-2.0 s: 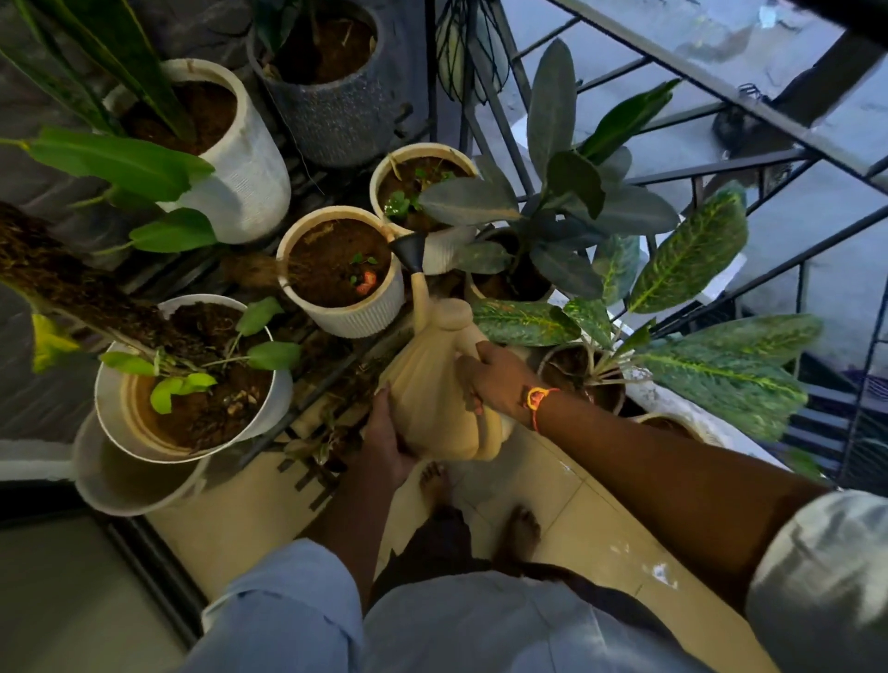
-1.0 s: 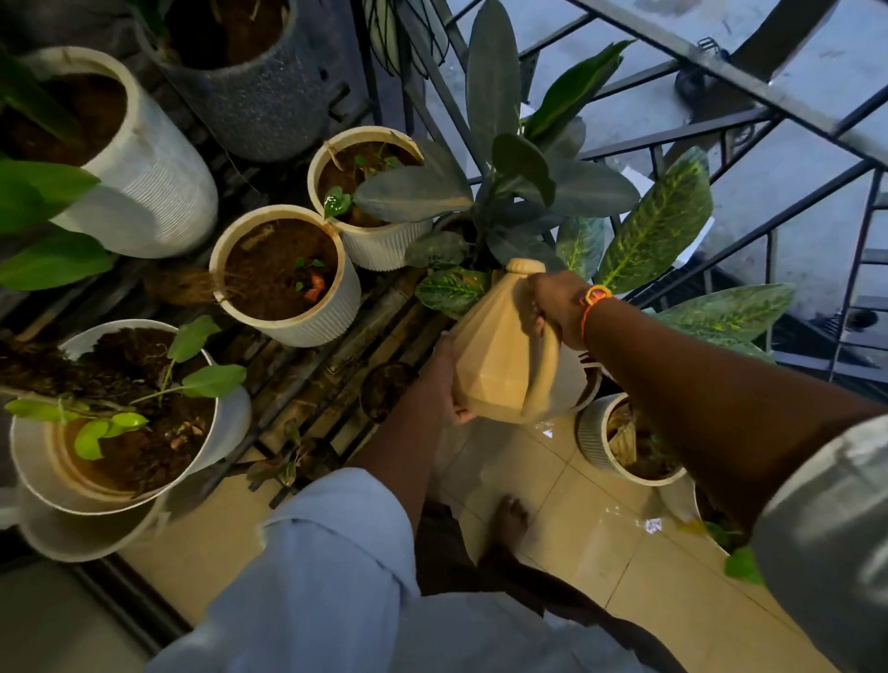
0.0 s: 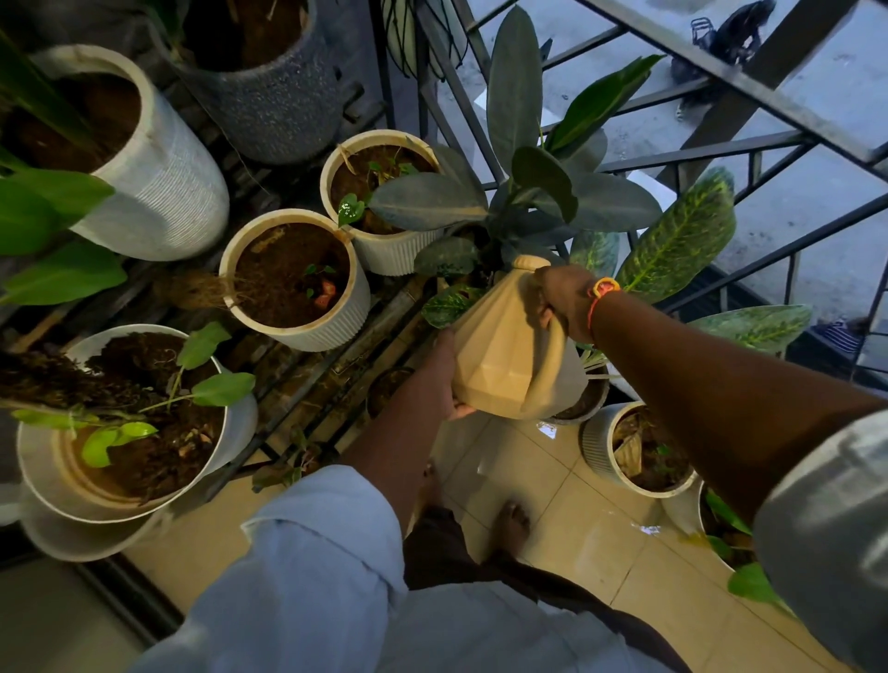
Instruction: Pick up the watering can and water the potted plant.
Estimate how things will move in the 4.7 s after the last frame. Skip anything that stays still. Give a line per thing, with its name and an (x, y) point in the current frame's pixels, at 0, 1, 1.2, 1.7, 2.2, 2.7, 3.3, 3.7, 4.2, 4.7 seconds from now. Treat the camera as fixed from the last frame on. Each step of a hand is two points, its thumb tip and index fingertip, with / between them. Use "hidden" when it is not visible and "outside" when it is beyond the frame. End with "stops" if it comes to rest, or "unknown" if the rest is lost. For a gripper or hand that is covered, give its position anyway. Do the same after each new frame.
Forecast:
beige watering can: (513, 347) (488, 382) (490, 381) (403, 417) (246, 562) (214, 591) (188, 604) (190, 601) (215, 580) (252, 581)
left hand: (459, 327)/(454, 376) (441, 373)/(440, 385) (437, 380)/(442, 391) (333, 448)/(355, 440) (168, 612)/(251, 574) (132, 646)/(224, 621) (105, 667)/(208, 627) (103, 667)/(208, 624) (133, 644)/(227, 608) (180, 627)/(248, 590)
right hand: (539, 282)/(538, 286) (520, 343)/(526, 364) (524, 348)/(533, 371) (400, 381)/(413, 376) (173, 516)/(212, 537) (77, 542)/(109, 571) (25, 562)/(61, 589) (47, 549)/(78, 575) (79, 534)/(131, 547) (189, 547)/(236, 549)

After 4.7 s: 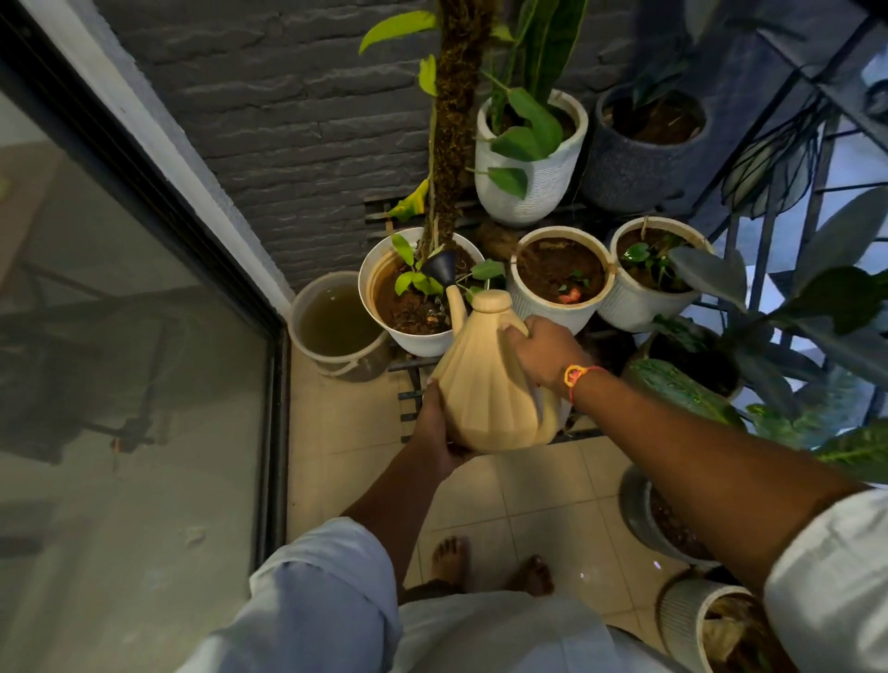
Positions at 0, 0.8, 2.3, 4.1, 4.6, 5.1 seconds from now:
beige watering can: (491, 379) (599, 279) (646, 132) (643, 123) (640, 122) (631, 144)
left hand: (440, 372)/(451, 400) (539, 262)/(528, 288) (589, 135)/(604, 184) (582, 126)/(602, 175) (578, 129)/(600, 174) (569, 154)/(586, 186)
right hand: (506, 323)/(519, 346) (655, 221)/(656, 249) (658, 28)/(671, 55) (639, 32)/(648, 50) unknown

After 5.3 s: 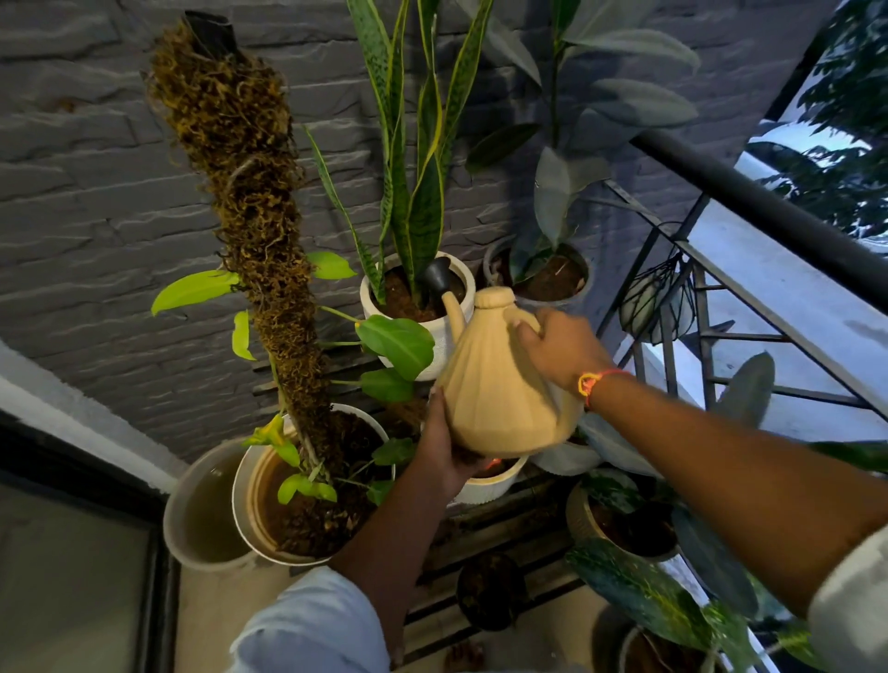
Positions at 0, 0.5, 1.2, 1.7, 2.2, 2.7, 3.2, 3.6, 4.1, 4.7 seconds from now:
beige watering can: (502, 379) (505, 402) (634, 453) (636, 368) (631, 334) (626, 331) (627, 324) (637, 312) (639, 301) (625, 318)
left hand: (439, 381)/(463, 401) (451, 407)/(458, 418) (565, 436)/(558, 451) (581, 355)/(577, 383) (572, 325)/(571, 358) (566, 322)/(570, 360) (568, 320)/(576, 353) (573, 308)/(583, 347) (575, 305)/(590, 341) (566, 322)/(576, 354)
right hand: (517, 321)/(534, 338) (544, 373)/(558, 383) (688, 406)/(703, 435) (667, 293)/(674, 318) (648, 248)/(654, 274) (638, 245)/(642, 270) (638, 239)/(644, 264) (641, 221)/(647, 242) (637, 211)/(647, 231) (638, 241)/(644, 267)

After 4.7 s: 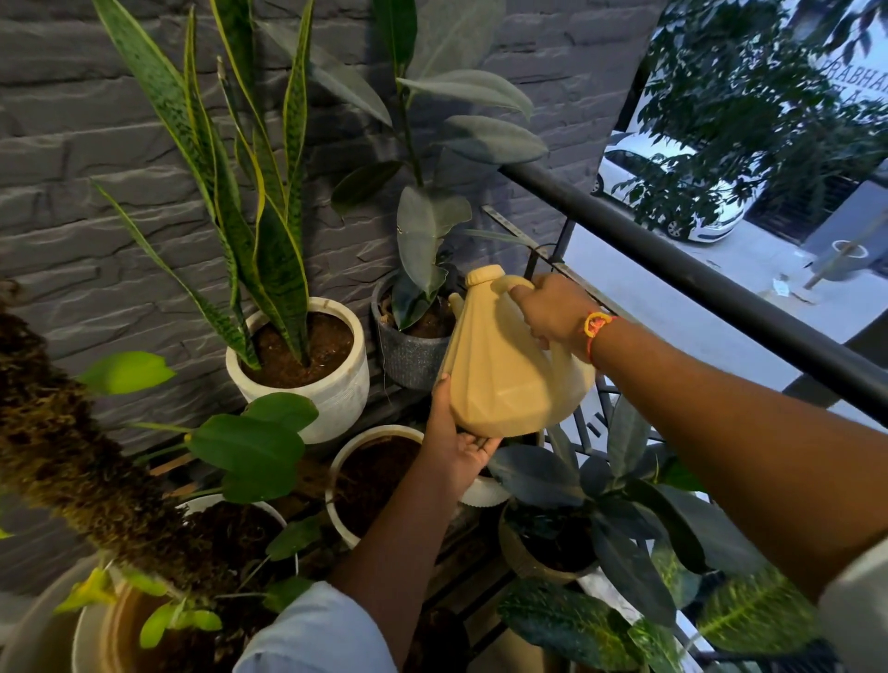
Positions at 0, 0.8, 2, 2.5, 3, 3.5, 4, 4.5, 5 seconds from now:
beige watering can: (511, 361) (482, 418) outside outside outside outside outside hidden hidden
left hand: (454, 373)/(472, 400) (431, 427)/(435, 431) outside outside (322, 650)/(353, 632) (356, 670)/(389, 654) outside unknown
right hand: (509, 285)/(521, 308) (516, 390)/(525, 416) outside outside outside outside outside unknown

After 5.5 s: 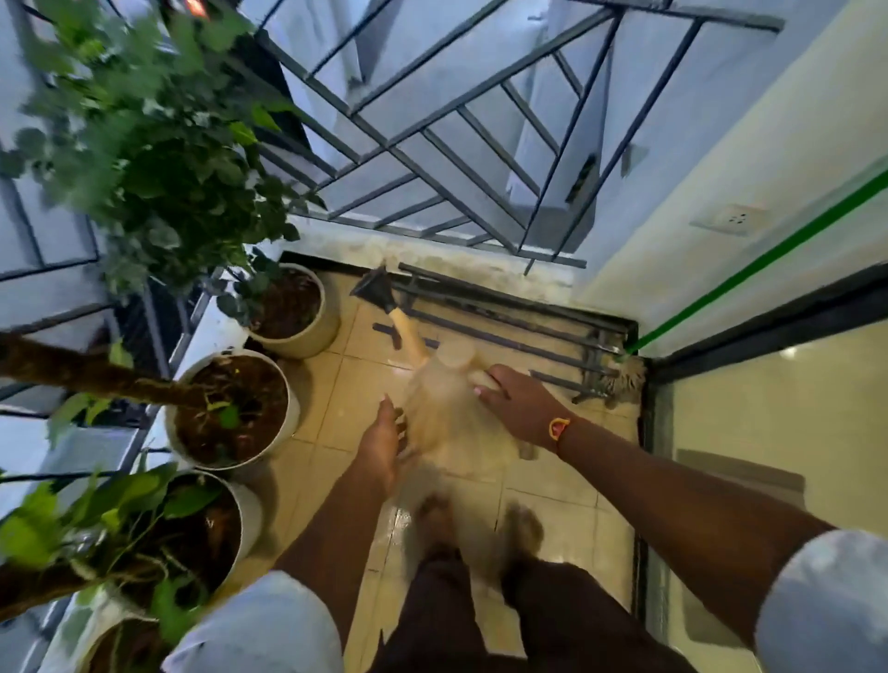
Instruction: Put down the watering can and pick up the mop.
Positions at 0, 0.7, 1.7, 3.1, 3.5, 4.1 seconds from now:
beige watering can: (455, 412) (457, 300) (463, 294) stops
green-handled string mop: (728, 282) (728, 282) (728, 282) (728, 282) (805, 173) (853, 276)
left hand: (387, 399)/(411, 414) (429, 301)/(438, 312) (501, 349)/(460, 325) outside outside outside
right hand: (477, 387)/(482, 385) (461, 301)/(463, 298) (502, 323)/(522, 307) outside outside (886, 281)/outside

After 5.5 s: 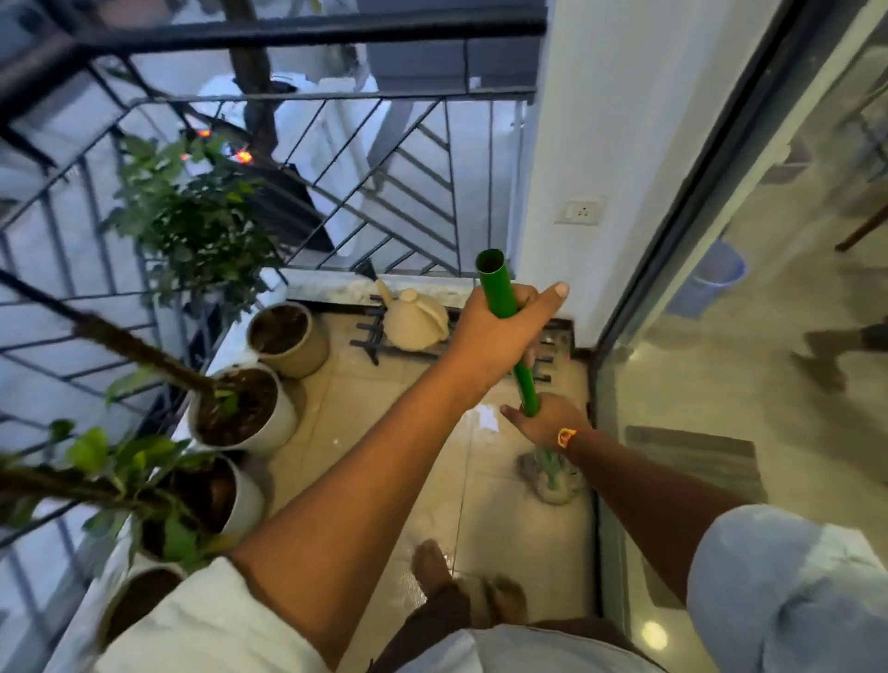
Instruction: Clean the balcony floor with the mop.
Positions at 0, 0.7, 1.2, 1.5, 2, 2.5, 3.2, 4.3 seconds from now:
green-handled string mop: (522, 372) (368, 400) (387, 404) (395, 425) (280, 447) (308, 446) (408, 443) (228, 500)
left hand: (545, 298)/(524, 340) (332, 337)/(311, 381) (314, 333)/(311, 362) (302, 382)/(309, 397) (132, 431)/(143, 446) (174, 422)/(190, 439) (303, 422)/(310, 437) (17, 524)/(34, 553)
right hand: (497, 407)/(525, 425) (335, 433)/(363, 444) (408, 438)/(419, 434) (427, 439)/(439, 432) (296, 445)/(308, 437) (336, 446)/(346, 437) (430, 446)/(439, 438) (249, 505)/(261, 494)

